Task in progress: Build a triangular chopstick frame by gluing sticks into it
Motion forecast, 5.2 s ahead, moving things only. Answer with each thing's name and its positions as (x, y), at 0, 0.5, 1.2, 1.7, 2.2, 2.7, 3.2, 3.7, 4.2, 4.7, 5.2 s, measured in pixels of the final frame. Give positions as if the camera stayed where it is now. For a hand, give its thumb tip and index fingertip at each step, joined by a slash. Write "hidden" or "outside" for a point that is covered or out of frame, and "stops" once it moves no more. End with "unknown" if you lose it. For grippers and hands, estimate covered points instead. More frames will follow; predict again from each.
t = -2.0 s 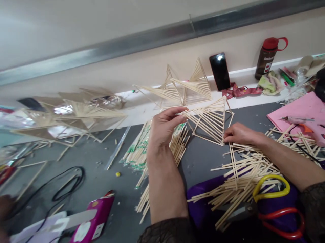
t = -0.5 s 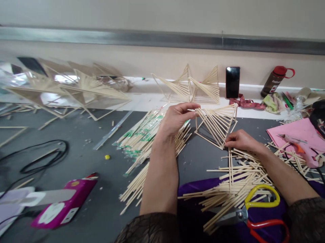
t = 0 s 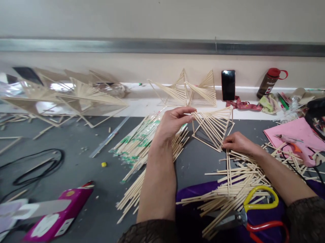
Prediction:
pink hot glue gun: (299, 145) (299, 145) (299, 145) (299, 145) (299, 145) (299, 145) (298, 149) (314, 130) (282, 106) (275, 110) (272, 110)
single wooden chopstick: hidden hidden hidden hidden (191, 126) (234, 117) (248, 135) (250, 140) (239, 138) (234, 133) (234, 132)
left hand: (196, 118)/(195, 111) (196, 118)/(194, 110) (189, 111)/(188, 105) (195, 108)/(193, 108) unknown
right hand: (224, 147)/(224, 150) (224, 147)/(225, 150) (226, 147)/(228, 149) (226, 149)/(228, 152) (227, 167)/(225, 166) (241, 159)/(242, 162) (302, 147)/(307, 156) (309, 141)/(307, 141) (276, 124)/(265, 121) (271, 126)/(263, 132) (267, 125)/(266, 137)

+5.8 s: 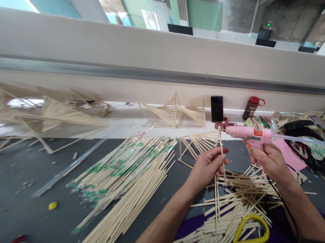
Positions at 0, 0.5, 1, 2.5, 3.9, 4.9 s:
pink hot glue gun: (252, 135) (254, 135) (254, 134) (248, 131) (200, 137) (200, 137)
single wooden chopstick: (223, 156) (222, 156) (222, 156) (202, 152) (173, 139) (174, 139)
left hand: (227, 155)/(229, 153) (226, 155)/(228, 153) (227, 156)/(229, 153) (206, 154)/(212, 148) (180, 141)/(179, 140) (181, 141)/(180, 139)
right hand: (250, 149)/(252, 162) (251, 148)/(252, 160) (251, 148)/(253, 160) (247, 140)/(244, 147) (205, 143)/(199, 140) (204, 145)/(200, 142)

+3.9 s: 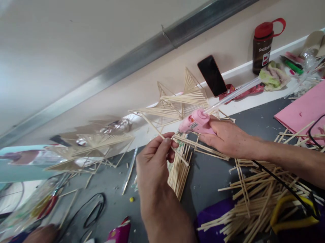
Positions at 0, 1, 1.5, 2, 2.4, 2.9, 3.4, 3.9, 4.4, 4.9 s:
pink hot glue gun: (198, 123) (198, 123) (208, 101) (317, 116) (323, 115) (319, 117) stops
single wooden chopstick: (164, 138) (166, 138) (163, 140) (158, 142) (197, 148) (227, 172) (187, 137) (188, 143) (192, 142) (192, 141)
left hand: (173, 138)/(174, 136) (174, 138)/(175, 135) (164, 139)/(164, 137) (181, 145)/(181, 138) (208, 153)/(211, 141) (238, 180)/(244, 175) (162, 149)/(162, 140) (179, 140)/(174, 131) stops
right hand: (198, 135)/(195, 130) (198, 137)/(197, 131) (206, 125)/(208, 124) outside outside (243, 168)/(233, 166) (208, 139)/(211, 147) (198, 136)/(200, 141) (199, 140)/(196, 142) (196, 140)/(195, 142)

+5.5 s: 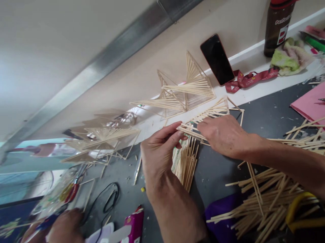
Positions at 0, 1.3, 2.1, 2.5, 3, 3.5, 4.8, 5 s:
single wooden chopstick: (199, 133) (199, 133) (199, 133) (198, 132) (199, 133) (199, 133) (206, 135) (206, 133)
right hand: (203, 132)/(202, 134) (204, 131)/(203, 134) (204, 131)/(203, 133) (204, 130)/(202, 132) (205, 130)/(204, 133) (205, 130)/(204, 132) (230, 121)/(227, 125) (246, 130)/(245, 132)

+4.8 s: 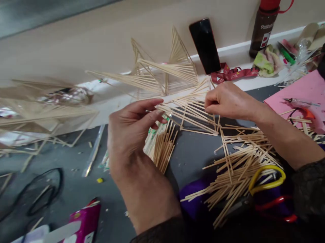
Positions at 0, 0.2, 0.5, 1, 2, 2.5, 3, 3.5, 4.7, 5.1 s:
right hand: (211, 107)/(208, 112) (225, 119)/(224, 122) (223, 126)/(224, 129) (220, 130)/(222, 133) stops

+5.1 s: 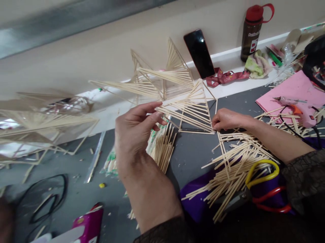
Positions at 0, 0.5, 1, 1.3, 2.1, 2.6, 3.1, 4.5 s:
left hand: (164, 113)/(162, 104) (162, 122)/(147, 103) (155, 115)/(148, 108) (156, 105)/(156, 105) (156, 103)/(156, 106) (155, 104)/(157, 107) (161, 105)/(160, 106) (164, 106)/(157, 100)

